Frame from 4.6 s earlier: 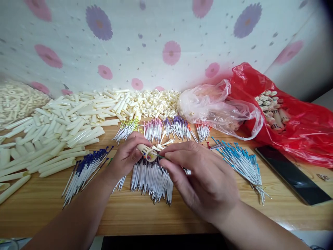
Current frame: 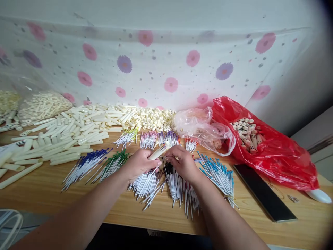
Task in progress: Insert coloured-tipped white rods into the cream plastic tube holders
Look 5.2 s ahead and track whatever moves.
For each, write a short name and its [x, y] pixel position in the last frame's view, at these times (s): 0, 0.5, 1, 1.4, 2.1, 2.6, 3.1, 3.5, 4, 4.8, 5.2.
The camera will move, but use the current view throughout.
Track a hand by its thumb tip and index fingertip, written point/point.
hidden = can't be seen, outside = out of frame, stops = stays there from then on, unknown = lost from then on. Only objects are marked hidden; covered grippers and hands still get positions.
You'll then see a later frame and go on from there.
cream plastic tube holder: [159, 152] [156, 149] [155, 151] [146, 155] [147, 156] [150, 151] [152, 148] [153, 146] [154, 145] [155, 144] [165, 157]
brown-tipped white rod: hidden [163, 155] [158, 165] [175, 161] [147, 153] hidden hidden hidden hidden hidden hidden
left hand: [162, 162]/[159, 165] [162, 160]/[160, 164] [161, 160]/[159, 164] [154, 151]/[151, 155] [155, 153]/[152, 157] [151, 155]/[155, 147] [149, 151]/[151, 146] [150, 148]/[150, 147] [151, 146]/[152, 147] [152, 146]/[152, 150] [169, 172]/[165, 176]
right hand: [169, 156]/[165, 158] [167, 155]/[165, 152] [168, 158]/[167, 158] [199, 171]/[194, 163] [159, 162]/[150, 158] [160, 152]/[156, 151] [163, 150]/[160, 149] [182, 145]/[175, 144] [182, 173]/[184, 172] [179, 157]/[183, 161] [164, 142]/[170, 148]

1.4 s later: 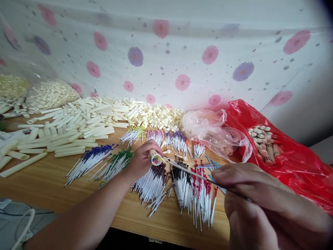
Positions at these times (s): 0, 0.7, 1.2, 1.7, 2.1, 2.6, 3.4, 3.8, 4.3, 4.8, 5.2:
cream plastic tube holder: [156, 158] [157, 159] [161, 154] [163, 151] [163, 148] [165, 148] [166, 146] [175, 162] [167, 150] [158, 149] [156, 148]
brown-tipped white rod: [206, 179] [168, 163] hidden hidden hidden hidden hidden hidden hidden hidden hidden
black-tipped white rod: hidden hidden hidden hidden hidden hidden hidden hidden hidden [171, 179] [168, 171]
left hand: [165, 154]/[161, 158] [166, 157]/[162, 161] [163, 159]/[166, 150] [161, 155]/[161, 148] [160, 151]/[160, 149] [162, 149]/[161, 149] [162, 149]/[161, 152] [180, 179]/[175, 183] [176, 169]/[171, 169] [173, 165]/[168, 164] [171, 163]/[167, 163]
right hand: [243, 199]/[241, 191] [180, 175]/[175, 172] [175, 158]/[171, 157] [177, 155]/[173, 154] [198, 152]/[190, 150] [190, 180]/[193, 178] [189, 162]/[193, 166] [175, 145]/[180, 152] [178, 221]/[178, 224] [175, 185]/[175, 182] [169, 175]/[168, 176]

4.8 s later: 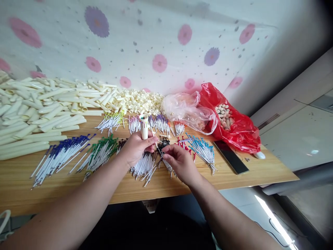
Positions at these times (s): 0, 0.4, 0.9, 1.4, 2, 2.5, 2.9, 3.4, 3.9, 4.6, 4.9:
cream plastic tube holder: [144, 128] [143, 126] [149, 133] [141, 129] [139, 128] [145, 135] [147, 138] [149, 133] [151, 128] stops
black-tipped white rod: [160, 151] [156, 145] hidden hidden [158, 135] [175, 123] [173, 130] [169, 125] hidden hidden hidden
left hand: [161, 139]/[155, 140] [159, 137]/[154, 139] [162, 141]/[157, 145] [156, 136]/[156, 139] [156, 138]/[157, 142] [153, 134]/[151, 137] [155, 134]/[153, 137] [156, 133]/[154, 131] [148, 130]/[148, 127] [147, 129]/[145, 127] [147, 127]/[148, 128]
right hand: [164, 155]/[163, 153] [158, 149]/[157, 150] [155, 145]/[158, 150] [155, 130]/[156, 132] [159, 130]/[159, 129] [188, 122]/[187, 119] [186, 139]/[181, 135] [176, 132]/[176, 125] [166, 130]/[164, 128] [167, 128]/[163, 125] [202, 125]/[199, 129]

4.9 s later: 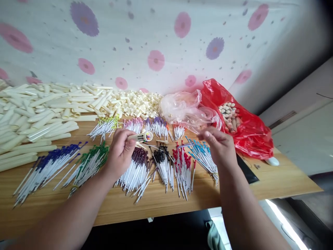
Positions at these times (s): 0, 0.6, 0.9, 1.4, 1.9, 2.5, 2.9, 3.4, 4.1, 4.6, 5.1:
cream plastic tube holder: [142, 137] [146, 138] [147, 138] [146, 148] [136, 144] [139, 151] [146, 151] [153, 149] [151, 149] [151, 149] [146, 144]
red-tipped white rod: hidden hidden hidden hidden [156, 143] [187, 144] [172, 150] [170, 146] [163, 153] hidden hidden
left hand: [134, 140]/[138, 139] [140, 138]/[141, 138] [142, 138]/[142, 139] [160, 156]/[154, 160] [153, 151]/[152, 156] [148, 146]/[147, 147] [154, 148]/[152, 147] [152, 153]/[154, 143] [150, 152]/[149, 143] [150, 151]/[148, 143] [145, 147]/[141, 140]
right hand: [201, 134]/[198, 139] [197, 165]/[194, 168] [196, 164]/[196, 168] [161, 150]/[156, 155] [160, 144]/[156, 139] [218, 144]/[223, 138] [189, 160]/[185, 157] [178, 152]/[176, 151] [167, 154]/[166, 153] [168, 153]/[163, 152] [166, 151]/[158, 151]

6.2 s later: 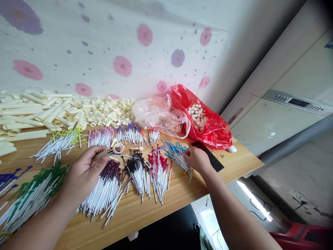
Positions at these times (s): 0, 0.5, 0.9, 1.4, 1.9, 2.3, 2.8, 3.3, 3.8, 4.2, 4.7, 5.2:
cream plastic tube holder: [112, 151] [99, 156] [77, 156] [95, 158] [81, 157] [89, 167] [104, 163] [105, 157] [107, 158] [105, 155] stops
light-blue-tipped white rod: hidden [140, 137] [105, 141] [125, 147] [115, 158] [119, 155] [113, 171] [119, 158] [115, 161] hidden hidden hidden
left hand: [109, 154]/[107, 151] [115, 158]/[115, 158] [107, 159]/[109, 156] [119, 161]/[119, 163] [112, 162]/[114, 164] [110, 155]/[109, 158] [115, 154]/[114, 158] [115, 156]/[112, 152] [112, 162]/[114, 150] [102, 160]/[110, 149] [107, 159]/[107, 151] [107, 155]/[105, 151]
right hand: [187, 155]/[187, 158] [145, 147]/[148, 150] [108, 158]/[112, 159] [131, 144]/[130, 127] [118, 157]/[110, 155] [140, 145]/[138, 144] [126, 179]/[120, 182] [129, 163]/[126, 158] [127, 166]/[118, 164] [125, 156]/[112, 155] [124, 154]/[118, 157] [124, 153]/[116, 155]

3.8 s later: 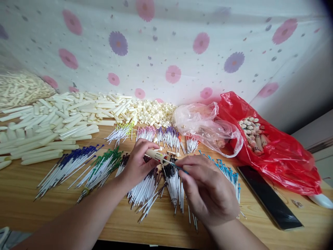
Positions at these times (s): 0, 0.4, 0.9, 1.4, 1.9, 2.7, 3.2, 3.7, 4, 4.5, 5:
cream plastic tube holder: [155, 155] [157, 153] [156, 153] [155, 151] [158, 155] [157, 152] [151, 146] [142, 143] [144, 146] [149, 150] [149, 150]
thin purple stick tool: hidden hidden hidden hidden hidden hidden hidden hidden hidden [181, 156] [163, 157]
left hand: [160, 162]/[160, 149] [154, 157]/[158, 147] [157, 157]/[155, 148] [155, 153]/[153, 148] [158, 158]/[155, 151] [158, 153]/[155, 157] [144, 151]/[152, 160] [136, 147]/[147, 156] [138, 150]/[148, 160] [143, 151]/[150, 157] [142, 152]/[151, 160]
right hand: [182, 174]/[182, 171] [173, 160]/[165, 156] [173, 157]/[168, 159] [172, 156]/[165, 156] [172, 156]/[171, 161] [173, 156]/[167, 158] [187, 149]/[183, 149] [192, 156]/[187, 156] [197, 152]/[194, 154] [181, 164]/[183, 160] [180, 173]/[171, 170]

